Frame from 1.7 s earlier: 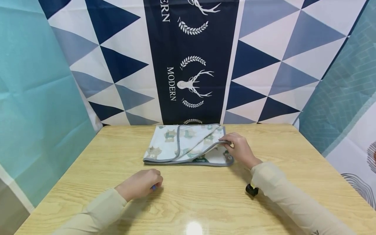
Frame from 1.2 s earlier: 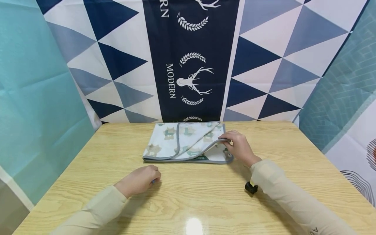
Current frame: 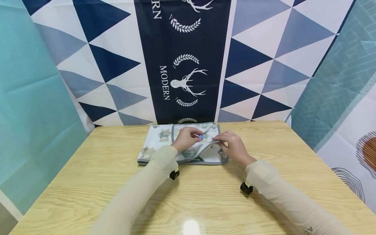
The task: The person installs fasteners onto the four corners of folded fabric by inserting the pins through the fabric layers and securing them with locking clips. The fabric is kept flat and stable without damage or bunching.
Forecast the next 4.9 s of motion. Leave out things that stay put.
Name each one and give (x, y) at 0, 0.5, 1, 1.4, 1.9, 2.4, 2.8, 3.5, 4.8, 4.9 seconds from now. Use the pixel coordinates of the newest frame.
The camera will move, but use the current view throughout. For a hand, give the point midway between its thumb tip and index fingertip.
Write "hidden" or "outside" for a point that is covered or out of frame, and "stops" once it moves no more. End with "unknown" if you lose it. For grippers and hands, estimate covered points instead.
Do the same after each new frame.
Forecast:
blue round locking clip: (201, 137) (209, 137) (208, 137) (208, 137) (211, 140) (213, 139) hidden hidden hidden hidden
left hand: (209, 137) (215, 136) (215, 137) (215, 137) (217, 139) (216, 142) (192, 126) (180, 128) (222, 160) (222, 157)
right hand: (221, 140) (220, 141) (220, 142) (220, 142) (222, 142) (223, 140) (232, 139) (242, 156) (242, 164) (241, 161)

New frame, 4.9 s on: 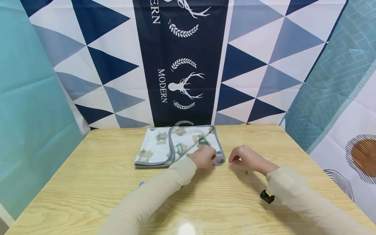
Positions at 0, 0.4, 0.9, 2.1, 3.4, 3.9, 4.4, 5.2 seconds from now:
blue round locking clip: (142, 184) hidden hidden hidden hidden hidden (190, 142) (205, 138)
left hand: (218, 159) (213, 138) (209, 133) (211, 140) (151, 182) (166, 170) (197, 141) (211, 136)
right hand: (237, 163) (227, 152) (216, 142) (216, 135) (218, 144) (218, 145) (218, 141) (217, 141)

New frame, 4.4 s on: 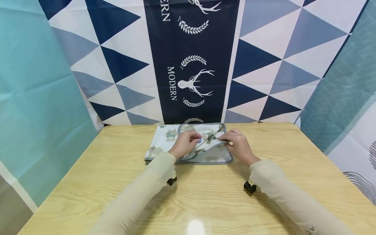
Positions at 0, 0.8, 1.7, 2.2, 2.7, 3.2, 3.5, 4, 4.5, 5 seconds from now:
blue round locking clip: (199, 140) (214, 137) (214, 137) (214, 137) (218, 137) (218, 138) hidden hidden hidden hidden
left hand: (207, 139) (220, 135) (221, 135) (221, 135) (224, 136) (216, 141) (199, 129) (186, 136) (195, 129) (228, 157)
right hand: (228, 140) (227, 140) (227, 140) (227, 141) (228, 141) (227, 139) (240, 140) (253, 150) (261, 168) (262, 174)

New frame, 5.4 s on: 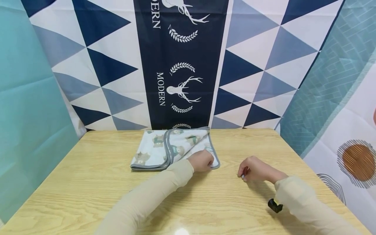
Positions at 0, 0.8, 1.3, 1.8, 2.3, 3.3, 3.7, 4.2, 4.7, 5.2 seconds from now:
blue round locking clip: (136, 193) (136, 193) (136, 193) (136, 193) (136, 193) (136, 193) (136, 193) (138, 189) (164, 165) (181, 148)
small fastener pin: (243, 177) (226, 171) (211, 152) (207, 148) hidden hidden hidden hidden hidden hidden
left hand: (214, 167) (213, 161) (206, 143) (207, 146) (208, 147) (175, 166) (145, 194) (144, 191) (169, 165) (188, 150)
right hand: (247, 178) (233, 169) (217, 152) (213, 149) (215, 144) (212, 146) stops

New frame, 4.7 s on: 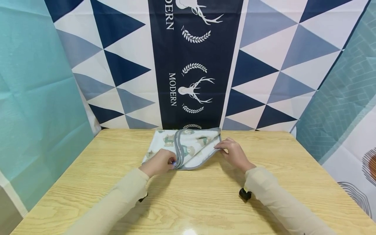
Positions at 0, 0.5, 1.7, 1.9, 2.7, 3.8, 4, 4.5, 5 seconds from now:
blue round locking clip: (175, 164) (191, 148) (206, 141) stops
left hand: (180, 165) (198, 151) (214, 142) stops

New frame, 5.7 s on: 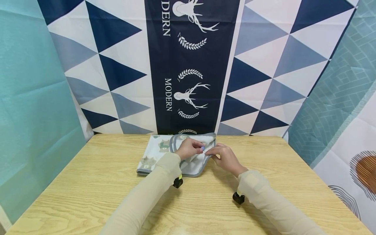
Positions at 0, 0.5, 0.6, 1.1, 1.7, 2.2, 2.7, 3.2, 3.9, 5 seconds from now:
blue round locking clip: (203, 149) (206, 160) (206, 160) (206, 160) (206, 160) (206, 160) (206, 160) (206, 160) hidden hidden
left hand: (210, 149) (206, 149) (198, 146) (158, 167) (157, 170) (156, 171) (155, 170) (155, 170) (158, 166) (157, 168)
right hand: (214, 154) (216, 155) (219, 156) (227, 165) (223, 159) (195, 138) (188, 135) (195, 139) (228, 154) (186, 136)

